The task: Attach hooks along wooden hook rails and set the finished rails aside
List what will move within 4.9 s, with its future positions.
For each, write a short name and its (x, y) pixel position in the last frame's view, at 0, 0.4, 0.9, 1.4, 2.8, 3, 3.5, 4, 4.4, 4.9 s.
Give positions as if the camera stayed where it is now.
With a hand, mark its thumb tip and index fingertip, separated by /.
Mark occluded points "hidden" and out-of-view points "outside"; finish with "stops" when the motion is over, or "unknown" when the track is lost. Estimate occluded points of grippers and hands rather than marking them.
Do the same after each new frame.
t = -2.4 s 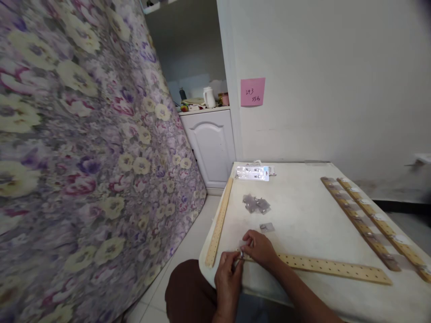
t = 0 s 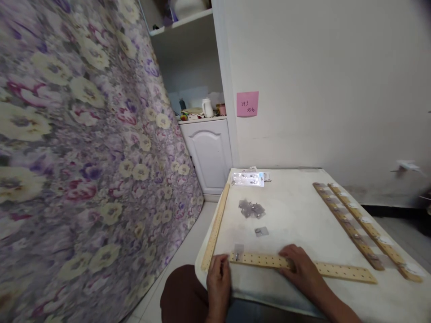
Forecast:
clear adhesive hook: (261, 231) (261, 231) (261, 231) (261, 229) (244, 248) stops
left hand: (227, 261)/(230, 259) (226, 261)/(227, 257) (229, 264)/(232, 262) (231, 265)/(234, 260) (242, 266)/(242, 261) (242, 264)/(243, 259) (240, 261)/(244, 258) (239, 260)/(243, 260) (237, 260)/(241, 262) (239, 260)/(242, 258)
right hand: (282, 266)/(279, 256) (296, 270)/(288, 261) (287, 268)/(279, 257) (269, 231)/(267, 224) (245, 240)/(243, 241) stops

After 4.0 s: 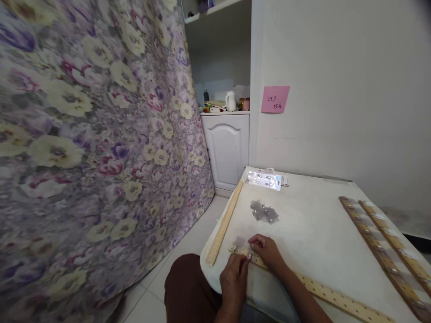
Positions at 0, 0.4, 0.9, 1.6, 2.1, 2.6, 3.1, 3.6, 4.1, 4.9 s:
left hand: (246, 261)/(249, 262) (244, 261)/(247, 264) (245, 261)/(249, 259) (245, 260)/(249, 261) (245, 260)/(249, 261) (245, 260)/(249, 262) (246, 260)/(249, 262) (241, 262)/(244, 261) (240, 268)/(246, 265) unknown
right hand: (254, 245)/(250, 245) (253, 246)/(250, 245) (254, 245)/(250, 245) (253, 246)/(250, 245) (251, 249)/(251, 244) (251, 251)/(251, 244) (251, 252)/(251, 244) (254, 241)/(253, 240) (259, 240)/(256, 240) (276, 215)/(277, 214)

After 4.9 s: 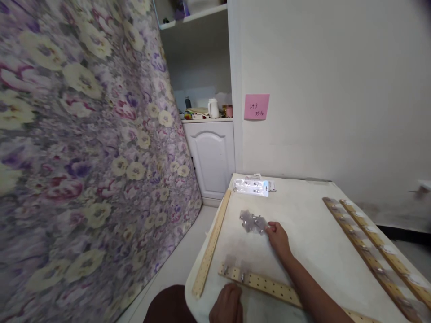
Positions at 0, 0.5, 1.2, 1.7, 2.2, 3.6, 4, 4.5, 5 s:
clear adhesive hook: hidden hidden hidden hidden hidden (271, 230) (284, 248) (276, 273) (266, 311)
clear adhesive hook: hidden hidden hidden hidden hidden (266, 238) (273, 244) stops
right hand: (267, 226)/(268, 225) (246, 268)/(248, 267) (248, 268)/(249, 268) (246, 273)/(248, 268) (245, 272)/(246, 261) (276, 234)/(275, 225) (292, 255)/(288, 250) (277, 282)/(279, 279) (275, 312)/(275, 313)

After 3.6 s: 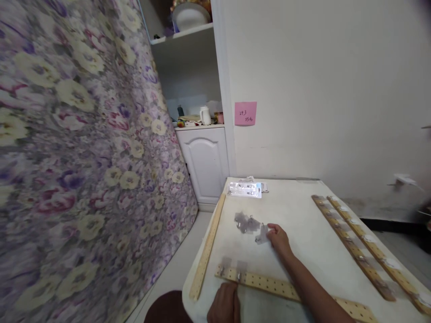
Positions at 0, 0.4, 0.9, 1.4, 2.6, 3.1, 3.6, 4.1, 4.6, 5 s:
clear adhesive hook: (265, 231) (276, 246) (268, 270) (260, 306) (256, 278) (260, 279) stops
left hand: (235, 296)/(239, 288) (235, 297)/(240, 290) (258, 303)/(261, 298) (263, 304)/(262, 306) (254, 312)/(257, 293) (255, 303)/(261, 289) stops
right hand: (269, 234)/(268, 226) (283, 252)/(280, 249) (269, 278)/(271, 275) (268, 307)/(268, 308) (262, 270)/(255, 268) (261, 269)/(255, 267) (261, 268)/(255, 266) (261, 269)/(255, 267) (260, 270)/(257, 268) (259, 278)/(256, 268)

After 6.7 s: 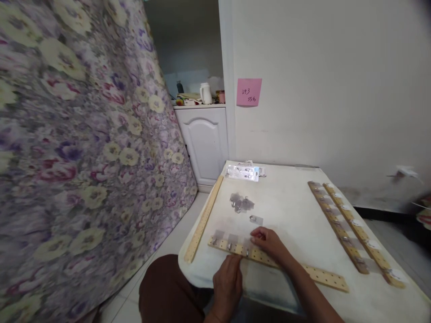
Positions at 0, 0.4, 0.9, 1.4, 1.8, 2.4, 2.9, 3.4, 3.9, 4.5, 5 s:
clear adhesive hook: (256, 220) (256, 220) (256, 220) (256, 220) (256, 220) (256, 219) (259, 224) (267, 248) (265, 252) stops
left hand: (235, 269)/(243, 258) (235, 271)/(246, 255) (235, 271)/(246, 255) (235, 271)/(245, 255) (235, 270)/(245, 256) (233, 271)/(242, 256) (235, 267)/(242, 255) (255, 288)/(264, 276) (260, 271)/(267, 262) stops
right hand: (253, 238)/(252, 236) (249, 246)/(249, 240) (248, 247)/(249, 241) (247, 248)/(249, 242) (248, 248)/(249, 240) (261, 222)/(261, 217) (266, 223)/(265, 224) (267, 244)/(265, 248) (265, 243)/(261, 244) stops

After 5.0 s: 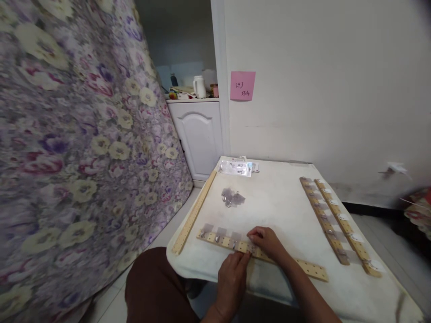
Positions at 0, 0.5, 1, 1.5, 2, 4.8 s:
clear adhesive hook: (251, 247) (250, 246) (250, 246) (250, 246) (250, 246) (242, 238)
right hand: (252, 237)/(248, 238) (251, 237)/(248, 239) (251, 237)/(248, 239) (251, 238)/(248, 239) (251, 246)/(248, 237) (237, 202)/(231, 198)

